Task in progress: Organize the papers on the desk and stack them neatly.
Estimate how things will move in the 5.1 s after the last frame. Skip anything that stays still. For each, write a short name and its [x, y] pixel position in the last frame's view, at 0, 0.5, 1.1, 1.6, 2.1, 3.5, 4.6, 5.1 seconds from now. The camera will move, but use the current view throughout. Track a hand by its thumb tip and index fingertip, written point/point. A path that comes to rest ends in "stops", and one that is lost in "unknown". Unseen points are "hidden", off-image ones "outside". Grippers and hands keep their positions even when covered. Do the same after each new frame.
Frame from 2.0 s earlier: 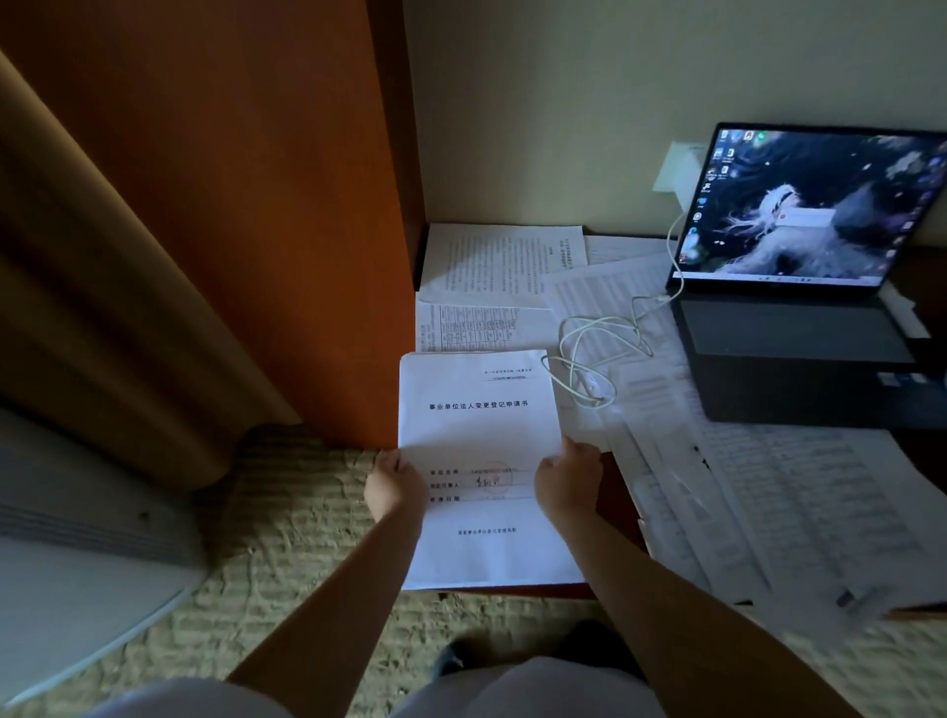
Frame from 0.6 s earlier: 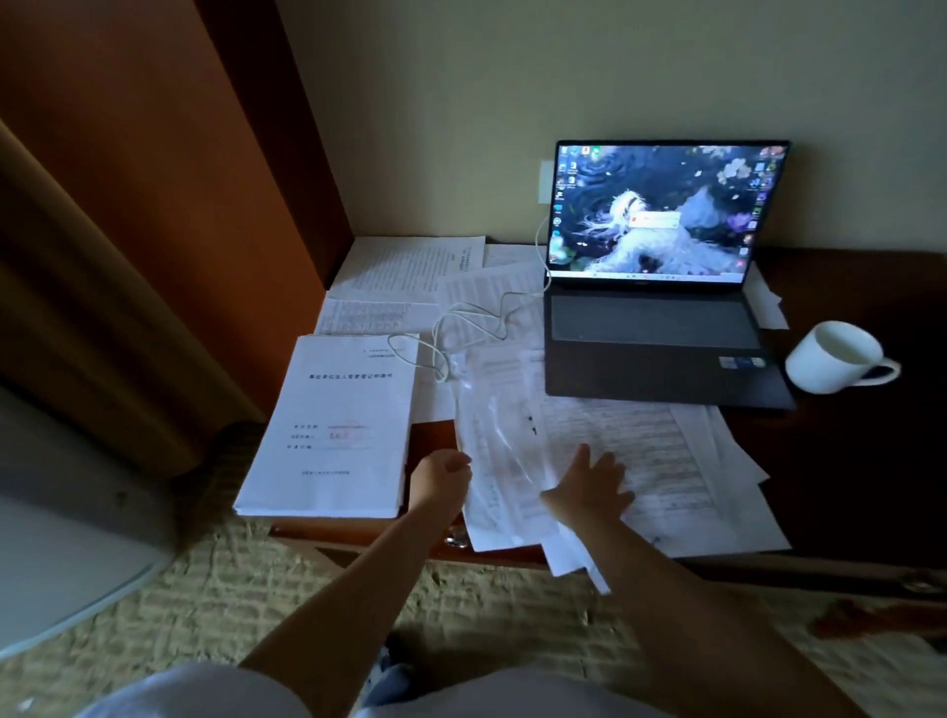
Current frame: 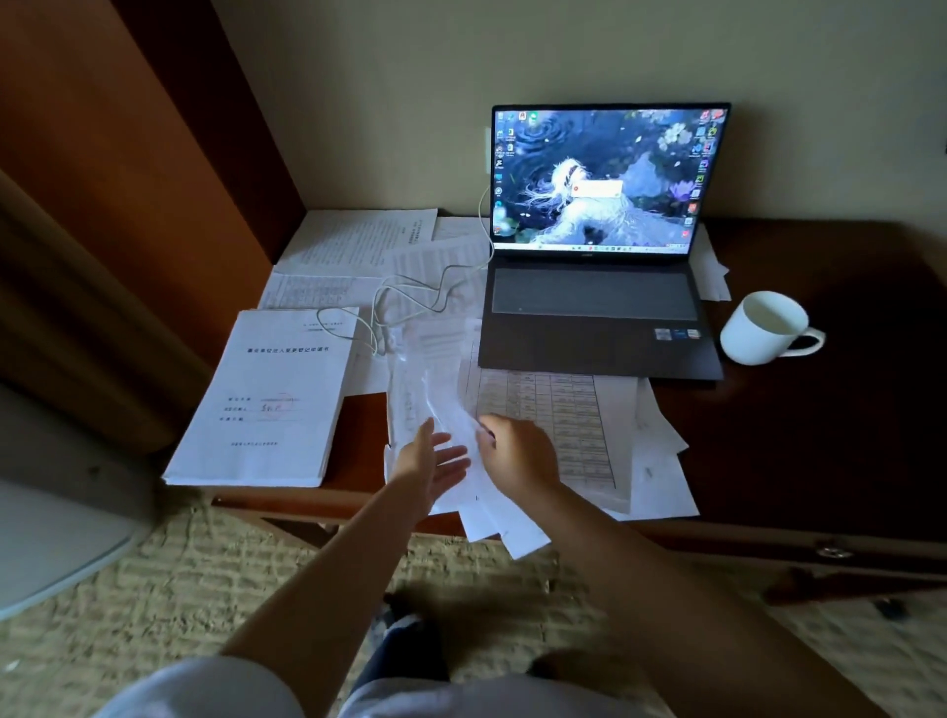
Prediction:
table sheets with red stamp: [550, 426] [513, 413] [490, 415] [429, 460] [425, 521] [379, 541] [347, 486] [394, 397]
left hand: [435, 423]/[455, 442] [476, 404]/[471, 400] [434, 419]/[434, 413] [363, 459]/[364, 457] [375, 512]/[367, 501] [327, 483]/[360, 516] [295, 505]/[317, 475] [335, 408]/[335, 393]
right hand: [475, 425]/[478, 427] [543, 363]/[531, 372] [540, 359]/[534, 367] [522, 386]/[525, 377] [499, 473]/[503, 460] [483, 507]/[481, 537] [466, 487]/[464, 453] [497, 400]/[506, 363]

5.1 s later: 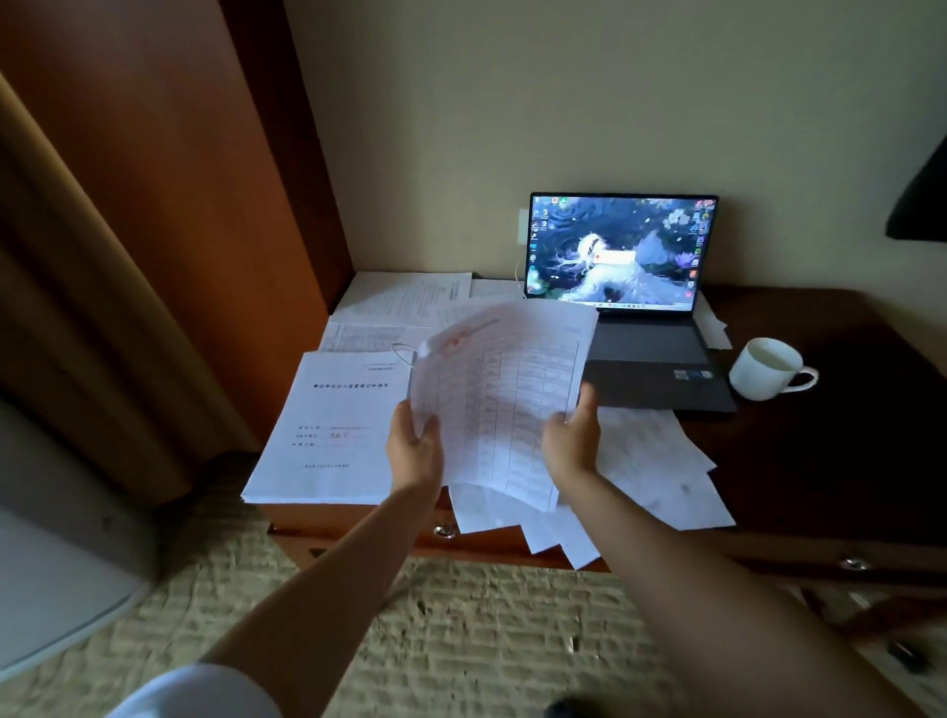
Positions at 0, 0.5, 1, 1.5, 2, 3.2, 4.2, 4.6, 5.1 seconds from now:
table sheets with red stamp: [497, 400] [491, 436] [464, 494] [455, 506] [470, 512] [492, 536] [454, 484] [462, 476] hidden
flyer with cartoon shop: [555, 526] [555, 526] [542, 445] [543, 455] [550, 460] [561, 492] [529, 508] [535, 504] [526, 506]
sheet with faint handwriting: [651, 452] [651, 452] [651, 452] [651, 452] [651, 452] [651, 452] [617, 451] [608, 454] [608, 464]
left hand: [431, 418]/[430, 406] [442, 447]/[445, 458] [401, 513]/[411, 510] [386, 530]/[398, 522] [398, 538]/[411, 527] [483, 516]/[493, 519] [468, 510]/[473, 504] [496, 507]/[493, 505] [481, 502]/[485, 495]
right hand: [564, 415]/[568, 385] [566, 425]/[578, 418] [564, 490]/[567, 462] [586, 526]/[554, 467] [582, 510]/[567, 499] [531, 540]/[520, 501] [600, 527]/[582, 470] [596, 510]/[590, 477] [576, 487]/[560, 478]

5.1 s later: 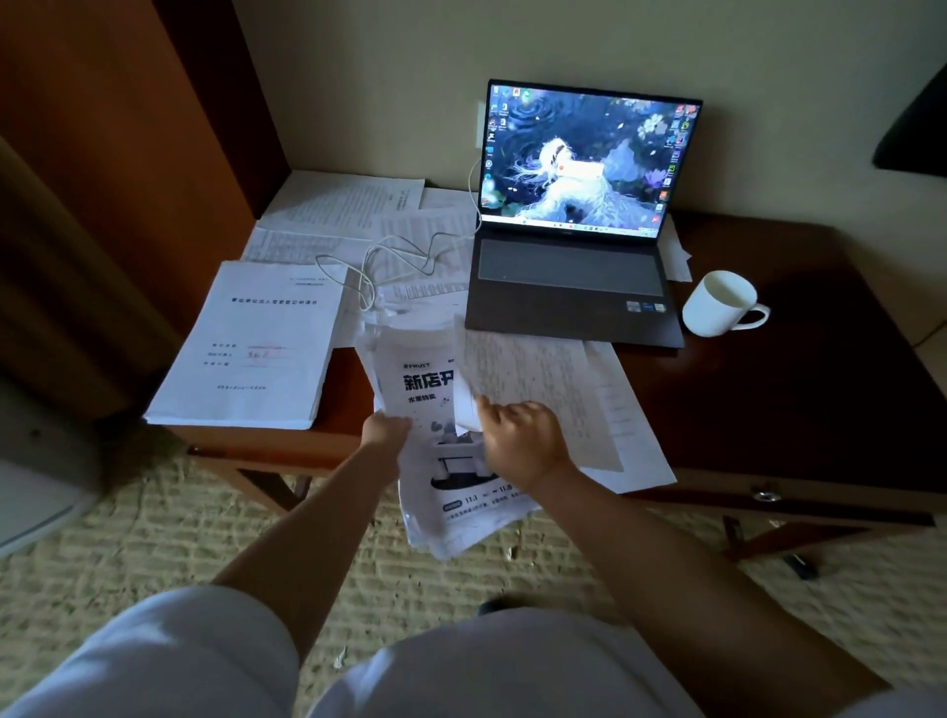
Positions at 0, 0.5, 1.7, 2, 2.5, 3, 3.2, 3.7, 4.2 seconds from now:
flyer with cartoon shop: [447, 437] [378, 437] [435, 434] [444, 429] [398, 419] [426, 325] [427, 304] [423, 307] [422, 287]
sheet with faint handwriting: [539, 397] [460, 393] hidden hidden hidden hidden hidden hidden hidden
left hand: [406, 431]/[411, 423] [322, 431]/[334, 422] [381, 425]/[375, 417] [390, 416]/[386, 407] [366, 419]/[337, 395] [389, 329]/[368, 312] [385, 304]/[363, 286] [389, 246]/[344, 211] [369, 233]/[346, 236]
right hand: [495, 420]/[484, 410] [458, 472]/[435, 457] [527, 402]/[519, 421] [506, 405]/[530, 407] [438, 409]/[433, 389] [491, 306]/[514, 263] [498, 282]/[527, 227] [495, 172]/[511, 192] [495, 267]/[504, 223]

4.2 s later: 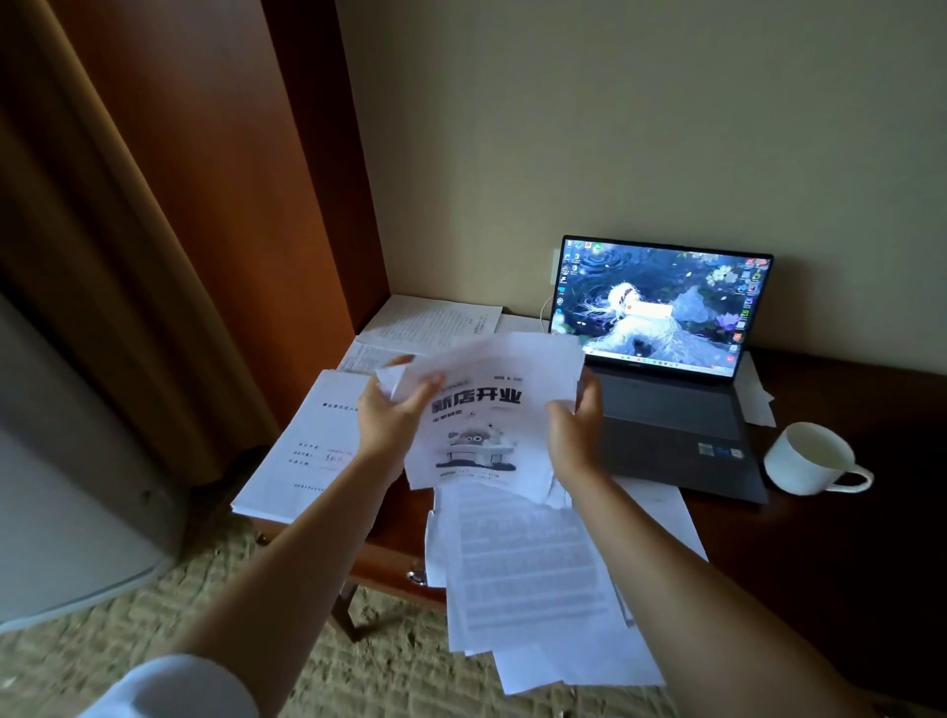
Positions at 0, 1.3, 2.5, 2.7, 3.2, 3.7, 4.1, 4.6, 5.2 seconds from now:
flyer with cartoon shop: [482, 423] [502, 419] [318, 435] [328, 450] [321, 460] [331, 450] [334, 433] [339, 451] [344, 467]
left hand: [441, 375]/[422, 374] [480, 423]/[453, 405] [274, 422]/[274, 425] [281, 424]/[285, 436] [265, 439]/[276, 453] [281, 422]/[289, 438] [285, 402]/[295, 409] [303, 443]/[316, 433] [317, 388]/[318, 390]
right hand: [553, 409]/[563, 370] [570, 412]/[566, 390] [377, 440]/[382, 429] [383, 446]/[403, 434] [390, 461]/[393, 473] [392, 453]/[399, 457] [383, 426]/[402, 424] [351, 420]/[357, 414] [355, 426]/[346, 439]

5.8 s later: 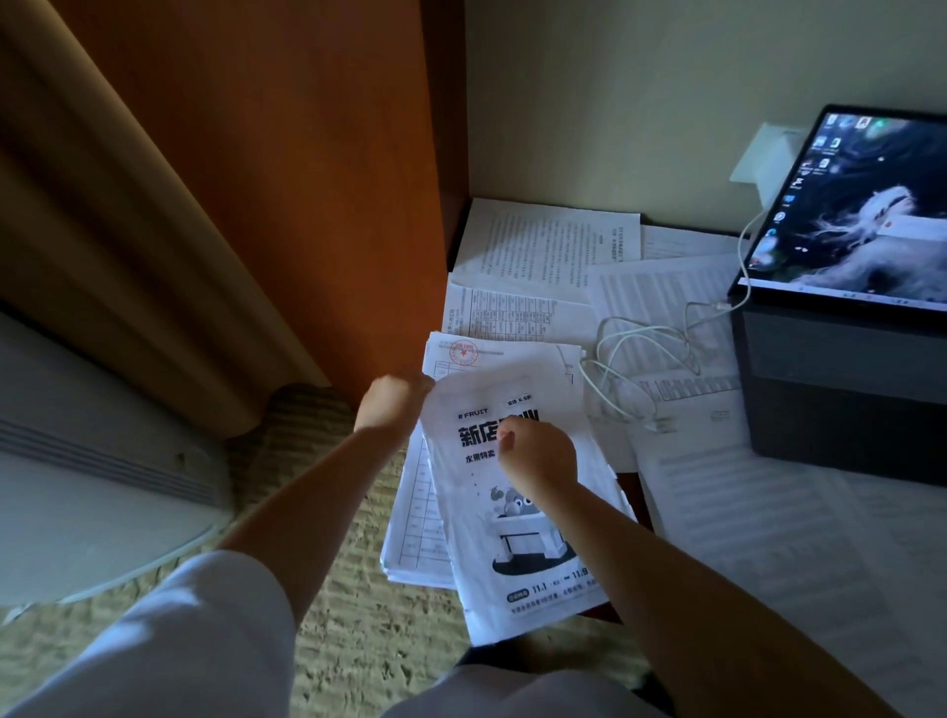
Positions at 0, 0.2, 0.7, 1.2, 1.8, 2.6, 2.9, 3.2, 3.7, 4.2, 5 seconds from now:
flyer with cartoon shop: [513, 489] [515, 492] [505, 458] [494, 461] stops
sheets with dense gray print: [769, 548] [769, 548] [769, 548] [769, 548] [769, 548] [769, 548] [753, 543] [755, 553] [767, 543] [807, 580] [746, 623]
left hand: [421, 388]/[422, 405] [440, 377]/[416, 358] [433, 383]/[434, 372] [423, 398]/[422, 376] [433, 422]/[438, 402] [580, 538]/[580, 506] [712, 631]/[675, 597] [724, 610]/[688, 591] [782, 663]/[717, 599] outside/[762, 680] outside/[756, 695]
right hand: [515, 432]/[504, 445] [541, 427]/[535, 413] [595, 427]/[585, 432] [583, 435]/[577, 448] [552, 447]/[581, 440] [709, 549]/[694, 520] outside/[763, 593] [841, 682]/[809, 620] [935, 671]/[888, 631] outside/[917, 675] outside/[869, 715]

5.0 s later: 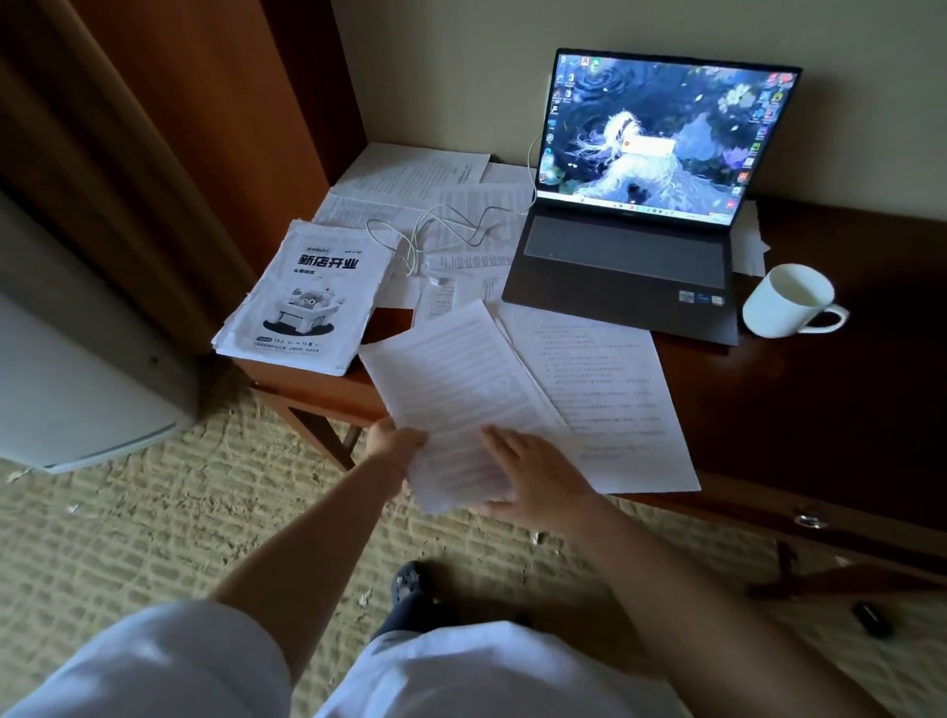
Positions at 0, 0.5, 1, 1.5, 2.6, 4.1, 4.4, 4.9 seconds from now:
sheets with dense gray print: [459, 403] [435, 431] [436, 505] hidden hidden hidden hidden hidden
sheet with lines of text: [607, 400] [563, 382] [463, 413] [466, 423] [348, 389] [493, 400] hidden hidden
invoice sheet with oval stamps: hidden hidden [548, 354] [548, 354] [475, 316] [396, 418] [413, 398] [391, 398]
left hand: [428, 426]/[427, 422] [366, 449]/[374, 429] [397, 387]/[427, 399] [437, 420]/[438, 417] [302, 418]/[302, 416] [334, 378]/[372, 393] [391, 408]/[391, 409] [341, 423]/[347, 406]
right hand: [476, 500]/[480, 420] [555, 422]/[541, 397] [455, 442]/[451, 433] [519, 393]/[541, 385] [517, 362]/[516, 362] [473, 483]/[457, 470] [492, 446]/[456, 441] [538, 387]/[521, 342]

